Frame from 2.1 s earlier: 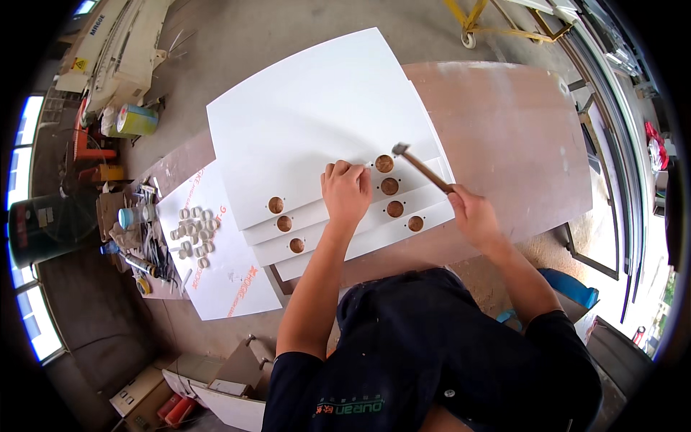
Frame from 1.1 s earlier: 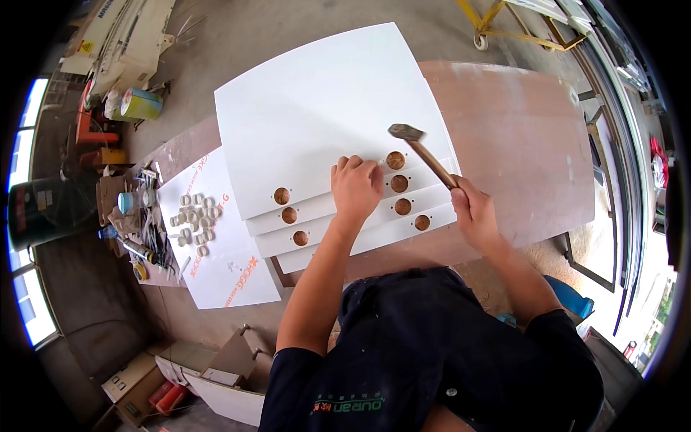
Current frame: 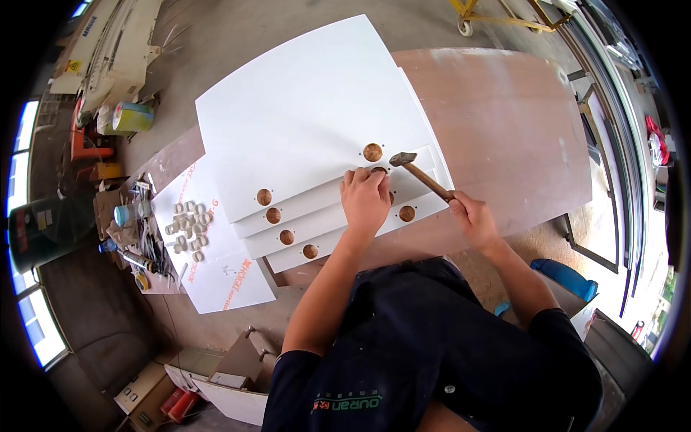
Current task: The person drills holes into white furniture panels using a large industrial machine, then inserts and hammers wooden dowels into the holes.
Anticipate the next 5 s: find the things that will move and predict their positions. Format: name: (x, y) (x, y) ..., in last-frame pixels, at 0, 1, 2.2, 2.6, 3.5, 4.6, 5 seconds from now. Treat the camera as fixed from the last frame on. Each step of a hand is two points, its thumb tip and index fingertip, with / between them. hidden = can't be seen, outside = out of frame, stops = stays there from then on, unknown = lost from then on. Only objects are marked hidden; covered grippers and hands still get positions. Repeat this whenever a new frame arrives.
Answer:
wooden-handled hammer: (425, 178) (437, 181) (400, 189) (403, 180) (431, 206) (420, 209) (427, 202)
left hand: (384, 179)/(383, 177) (381, 179)/(378, 179) (361, 186)/(359, 186) (358, 189)/(357, 189) (388, 198)/(388, 196) (380, 202)/(381, 197) (368, 207)/(366, 202)
right hand: (452, 201)/(451, 200) (451, 205)/(448, 197) (430, 206)/(429, 197) (431, 205)/(429, 195) (452, 228)/(451, 221) stops

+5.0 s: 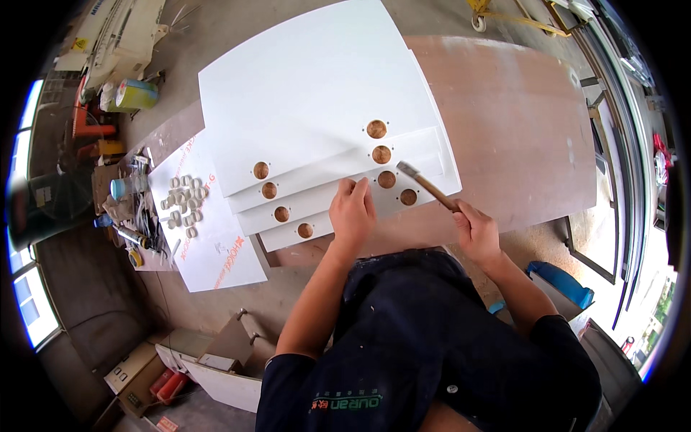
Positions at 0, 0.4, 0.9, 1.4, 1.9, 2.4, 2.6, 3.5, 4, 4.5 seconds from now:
wooden-handled hammer: (430, 188) (414, 191) (416, 195) (413, 189) (443, 204) (444, 209) (441, 210) (442, 207) (444, 206) (426, 214)
left hand: (368, 188)/(367, 184) (368, 190)/(368, 188) (370, 189)/(370, 187) (353, 203)/(350, 204) (381, 214)/(382, 209) (410, 194)/(410, 194) (409, 194)/(409, 194) (392, 204)/(390, 201) stops
right hand: (455, 215)/(454, 207) (441, 215)/(441, 209) (435, 216)/(433, 208) (433, 217)/(434, 211) (458, 234)/(458, 226) (460, 232)/(460, 226) (460, 232)/(460, 224) (466, 230)/(467, 221) (466, 229)/(466, 221) (449, 235)/(449, 225)

